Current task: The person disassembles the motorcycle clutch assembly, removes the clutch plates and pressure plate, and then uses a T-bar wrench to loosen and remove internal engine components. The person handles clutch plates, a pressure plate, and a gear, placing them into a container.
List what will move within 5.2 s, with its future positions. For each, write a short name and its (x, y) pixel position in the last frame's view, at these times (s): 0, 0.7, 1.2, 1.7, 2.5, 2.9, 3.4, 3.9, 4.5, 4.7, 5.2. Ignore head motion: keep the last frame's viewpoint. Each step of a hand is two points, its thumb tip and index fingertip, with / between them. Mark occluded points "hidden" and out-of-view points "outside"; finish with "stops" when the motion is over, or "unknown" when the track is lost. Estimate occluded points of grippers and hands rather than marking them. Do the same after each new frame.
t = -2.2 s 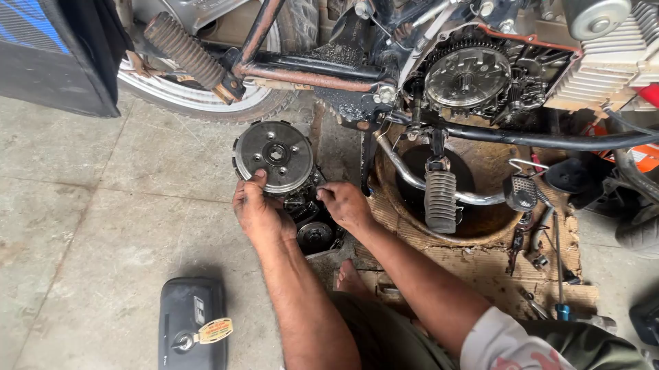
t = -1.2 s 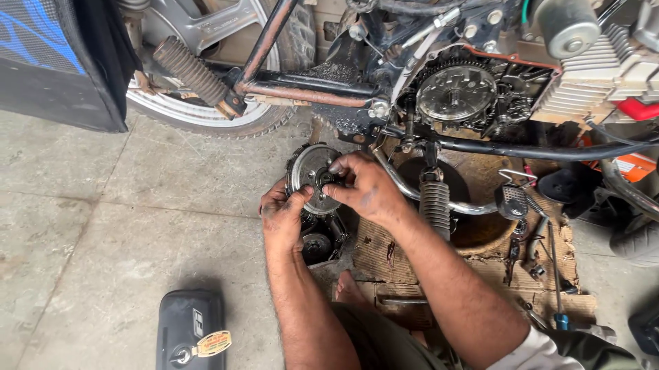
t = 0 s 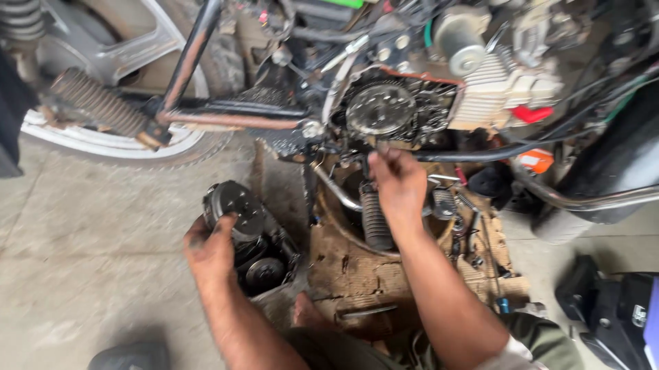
toothed clutch hub: (233, 211) (240, 209) (244, 209) (250, 209) (251, 207) (249, 207) (224, 215) (223, 213) (255, 212) (258, 217) (270, 222)
left hand: (228, 216)/(225, 210) (235, 215)/(230, 208) (240, 215)/(234, 205) (246, 214)/(242, 205) (247, 213)/(243, 203) (246, 212)/(243, 202) (221, 219)/(214, 214) (215, 219)/(212, 211) (248, 221)/(247, 211) (255, 220)/(256, 213) (276, 231)/(260, 192)
right hand: (373, 157)/(374, 158) (369, 106)/(384, 116) (367, 108)/(382, 111) (364, 108)/(381, 104) (359, 113)/(366, 109) (360, 118)/(366, 112) (369, 171)/(372, 165) (262, 242)/(252, 235) (264, 254)/(282, 186) (252, 258)/(266, 181) (271, 255)/(277, 190)

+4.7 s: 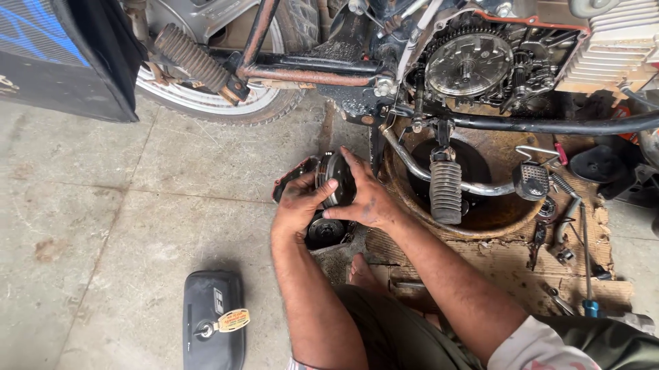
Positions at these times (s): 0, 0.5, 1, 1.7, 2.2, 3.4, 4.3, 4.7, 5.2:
toothed clutch hub: (336, 180) (347, 186) (391, 236) (473, 255) (465, 262) (450, 272) (436, 281) (446, 301) (466, 340)
silver pressure plate: hidden hidden hidden (565, 282) (552, 285) (632, 299) outside (595, 315) (373, 241)
left hand: (333, 183)/(334, 176) (353, 195)/(340, 156) (395, 221)/(386, 198) (459, 256)/(448, 232) (455, 262)/(444, 242) (448, 257)/(450, 242) (433, 239)/(450, 248) (428, 276)/(459, 262) (422, 272)/(460, 271)
right hand: (326, 218)/(346, 146) (345, 218)/(356, 156) (388, 262)/(403, 210) (504, 267)/(496, 243) (474, 269)/(491, 247) (529, 258)/(510, 246) (543, 291)/(539, 242) (502, 285)/(491, 249) (428, 270)/(416, 256)

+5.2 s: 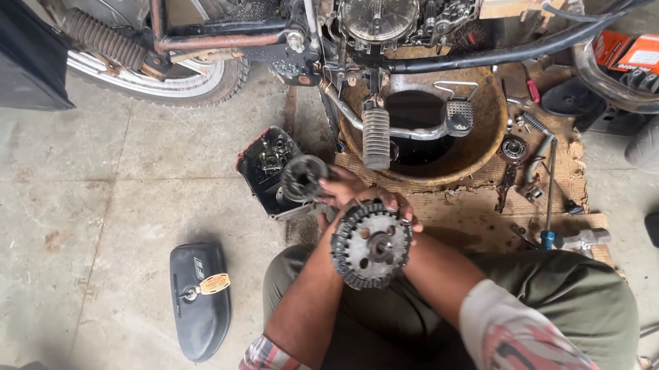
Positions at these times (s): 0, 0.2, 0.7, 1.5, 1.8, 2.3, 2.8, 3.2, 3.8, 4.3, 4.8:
toothed clutch hub: (371, 245) (378, 231) (419, 225) (401, 210) (399, 211) (408, 210) (408, 212) (402, 217) (407, 210) (416, 213) (401, 209)
silver pressure plate: (305, 178) (283, 168) stops
dark clutch friction plate: hidden hidden hidden hidden hidden (409, 210) (413, 212) (458, 218) (577, 190) stops
steel clutch ring plate: hidden hidden hidden hidden hidden hidden hidden (405, 218) (410, 211) (435, 213) (462, 206)
left hand: (336, 194)/(356, 184) (367, 185)/(391, 180) (421, 211)/(432, 189) (391, 209)/(378, 197) (387, 211)/(379, 205) (396, 202)/(382, 191) (393, 206)/(385, 202) (397, 205)/(393, 205) (397, 204)/(388, 192) (408, 203)/(402, 198) (384, 206)/(376, 196)
right hand: (394, 210)/(384, 199) (404, 205)/(395, 200) (440, 228)/(428, 213) (417, 217)/(419, 211) (424, 219)/(417, 215) (424, 207)/(430, 201) (435, 210)/(443, 204) (468, 212)/(475, 204) (503, 188)/(506, 183) (453, 212)/(452, 202) (488, 199)/(482, 200)

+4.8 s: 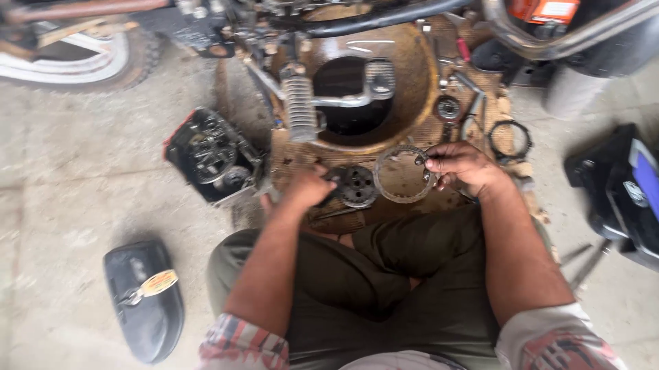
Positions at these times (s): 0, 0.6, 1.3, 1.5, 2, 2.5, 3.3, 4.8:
steel clutch ring plate: (404, 175) (217, 155) (211, 160) (211, 160) (211, 160) (211, 160) hidden hidden
dark clutch friction plate: hidden hidden (368, 189) (379, 189) (502, 135) (513, 133) stops
steel clutch ring plate: hidden hidden hidden (357, 186) (362, 182) (379, 177) (203, 159) (203, 159)
left hand: (335, 185)/(325, 176) (347, 181)/(344, 170) (351, 177)/(340, 168) (349, 178)/(334, 168) (349, 171)/(346, 171) (345, 165)/(340, 171) (351, 176)/(346, 165) (342, 162)/(344, 179)
right hand: (428, 164)/(423, 165) (232, 153)/(236, 157) (396, 187)/(396, 179) (403, 180)/(404, 176) (481, 155)/(483, 157) (398, 178)/(400, 172) (315, 183)/(316, 170) (409, 170)/(407, 166)

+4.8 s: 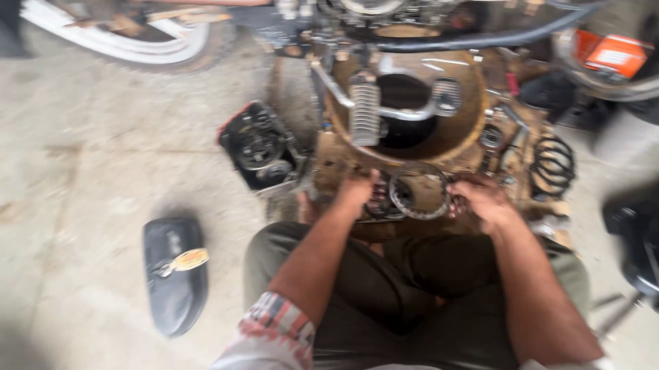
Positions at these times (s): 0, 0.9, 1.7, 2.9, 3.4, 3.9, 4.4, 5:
toothed clutch hub: (393, 195) (397, 201) (391, 202) (278, 164) stops
steel clutch ring plate: (419, 191) (255, 154) (255, 154) hidden hidden hidden hidden hidden
dark clutch friction plate: hidden (408, 199) (548, 147) stops
small metal washer: hidden hidden hidden hidden hidden hidden (363, 3) (343, 29)
left hand: (378, 170)/(376, 187) (397, 177)/(401, 185) (399, 227)/(389, 181) (298, 131)/(267, 112) outside outside outside (360, 27)/(339, 19)
right hand: (448, 186)/(444, 182) (443, 188)/(445, 178) (493, 185)/(493, 193) (480, 182)/(481, 182) (475, 177)/(473, 179) stops

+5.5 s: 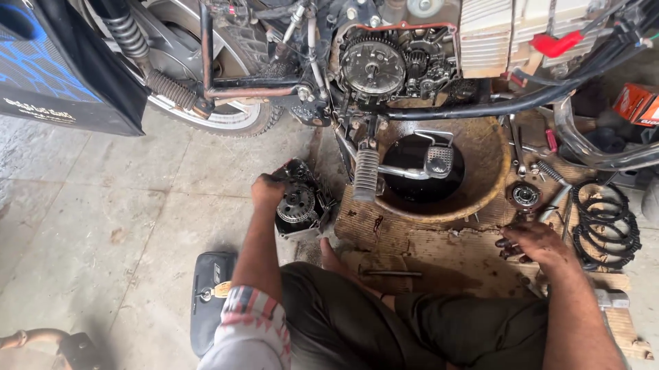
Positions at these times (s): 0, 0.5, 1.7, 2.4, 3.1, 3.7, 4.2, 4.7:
clutch basket with ring gear: (373, 67) (373, 67) (370, 73) (403, 240) (413, 245) (379, 247) (250, 182) (225, 189)
left hand: (285, 182)/(272, 180) (295, 168)/(287, 167) (402, 99)/(349, 53) (360, 218)/(374, 193) (378, 230)/(415, 226) (358, 249)/(372, 222) (271, 179)/(228, 174) (198, 199)/(219, 177)
right hand: (503, 231)/(515, 226) (506, 234)/(512, 235) (497, 229)/(505, 224) (439, 280)/(465, 195) (400, 278)/(440, 211) (418, 295)/(437, 213) (419, 269)/(429, 218) (418, 269)/(427, 228)

